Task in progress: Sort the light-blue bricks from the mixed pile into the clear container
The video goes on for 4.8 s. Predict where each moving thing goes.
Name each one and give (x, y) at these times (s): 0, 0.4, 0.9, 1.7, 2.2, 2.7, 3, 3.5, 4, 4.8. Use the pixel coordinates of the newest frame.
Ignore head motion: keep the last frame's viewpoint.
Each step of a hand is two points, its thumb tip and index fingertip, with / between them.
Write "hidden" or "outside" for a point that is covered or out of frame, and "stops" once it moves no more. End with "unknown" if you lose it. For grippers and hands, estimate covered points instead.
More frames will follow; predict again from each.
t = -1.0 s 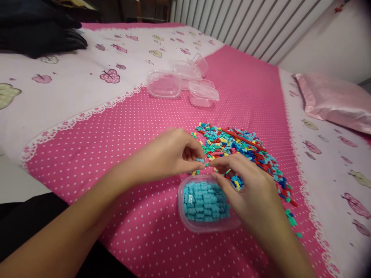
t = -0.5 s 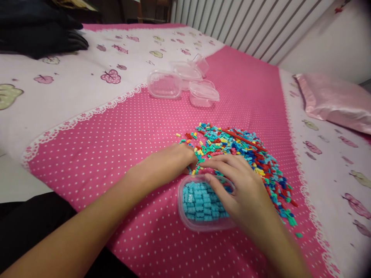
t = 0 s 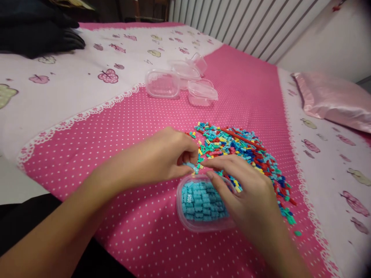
light-blue brick: (191, 165) (198, 177) hidden hidden hidden hidden hidden hidden hidden hidden
light-blue brick: hidden hidden (195, 167) (196, 170) (205, 181) (206, 182) hidden hidden hidden hidden
light-blue brick: hidden hidden hidden hidden hidden hidden hidden (213, 181) (221, 191) (216, 194)
left hand: (188, 166)/(190, 169) (192, 177)/(192, 181) (191, 170)/(191, 173) (195, 175)/(196, 177) (204, 184)/(204, 179) (196, 167)/(196, 164) (193, 165)/(195, 165) (208, 181)/(211, 182) (209, 177)/(210, 177) (201, 171)/(207, 173)
right hand: (210, 171)/(202, 168) (209, 180)/(206, 184) (202, 209)/(196, 225) (204, 198)/(200, 208) (210, 183)/(208, 186) (212, 176)/(206, 181) (202, 178)/(198, 184) (220, 177)/(216, 180) (224, 194)/(223, 200) (219, 194)/(215, 197)

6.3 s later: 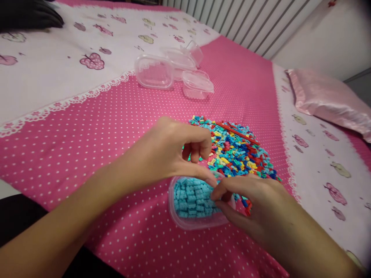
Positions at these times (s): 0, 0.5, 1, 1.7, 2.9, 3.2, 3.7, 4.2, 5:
light-blue brick: (213, 200) (214, 186) (214, 186) (214, 191) hidden hidden hidden hidden hidden
left hand: (220, 185)/(200, 163) (217, 179)/(198, 161) (213, 178)/(198, 161) (210, 171)/(196, 159) (191, 141)/(180, 148) (191, 141)/(180, 148) (190, 141)/(179, 148) (189, 141)/(180, 148) (194, 150)/(197, 142)
right hand: (224, 198)/(215, 206) (219, 188)/(214, 191) (221, 187)/(213, 192) (222, 188)/(212, 191) (219, 189)/(217, 199) (218, 191)/(216, 197) (218, 187)/(215, 194) (217, 189)/(215, 194) (237, 151)/(234, 150)

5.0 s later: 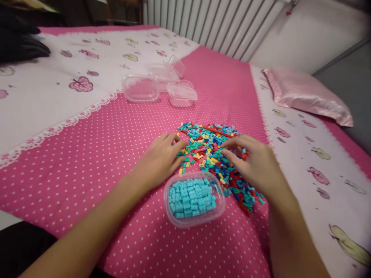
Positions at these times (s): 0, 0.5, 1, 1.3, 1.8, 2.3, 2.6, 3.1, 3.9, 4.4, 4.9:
light-blue brick: hidden hidden hidden hidden (207, 188) (212, 196) (208, 196) (207, 201) hidden hidden hidden
left hand: (185, 155)/(187, 148) (186, 156)/(188, 153) (187, 148)/(189, 147) (198, 144)/(196, 146) (196, 145)/(194, 148) (197, 146)/(196, 146) (195, 145)/(194, 147) (195, 145)/(194, 146) (200, 147)/(195, 146) (196, 151)/(201, 143) (198, 150)/(201, 147)
right hand: (222, 152)/(220, 151) (206, 147)/(203, 142) (213, 140)/(210, 141) (215, 139)/(208, 138) (211, 185)/(205, 191) (220, 193)/(212, 201) (221, 197)/(214, 201) (218, 199)/(212, 204) (215, 182)/(216, 189) (212, 181)/(212, 187) (214, 181)/(213, 186)

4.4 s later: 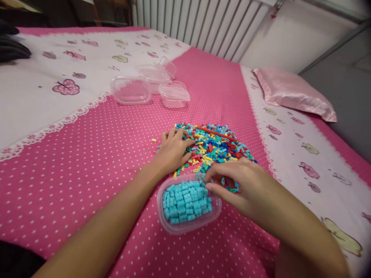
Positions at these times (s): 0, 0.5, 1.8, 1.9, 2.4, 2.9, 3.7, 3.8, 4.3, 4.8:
light-blue brick: hidden hidden (181, 143) (183, 146) (200, 175) (183, 196) (188, 195) (188, 196) (189, 200) (191, 199)
left hand: (191, 153)/(196, 144) (193, 152)/(196, 148) (192, 145)/(192, 146) (196, 152)/(195, 153) (206, 170)/(197, 172) (173, 154)/(170, 152) (173, 188)/(182, 190) (173, 187)/(182, 189) (175, 185)/(182, 186) (173, 182)/(181, 186)
right hand: (207, 184)/(208, 190) (209, 183)/(208, 189) (209, 165)/(205, 161) (205, 160)/(203, 155) (201, 172)/(202, 169) (188, 195)/(183, 200) (193, 197)/(189, 199) (192, 197)/(189, 200) (191, 200)/(191, 204) (195, 198)/(194, 204)

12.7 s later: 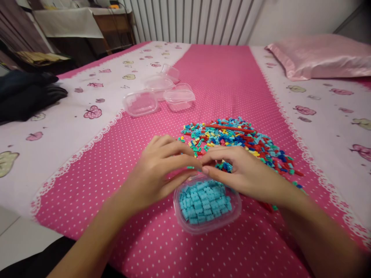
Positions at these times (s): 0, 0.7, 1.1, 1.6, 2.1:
light-blue brick: (201, 166) hidden hidden (186, 191) (191, 181)
left hand: (196, 169)/(198, 169) (189, 192)/(189, 197) (180, 192)/(181, 200) (180, 188)/(178, 196) (186, 180)/(187, 182)
right hand: (201, 169)/(194, 174) (206, 157)/(195, 152) (206, 157)/(196, 154) (205, 158)/(197, 158) (188, 183)/(196, 185)

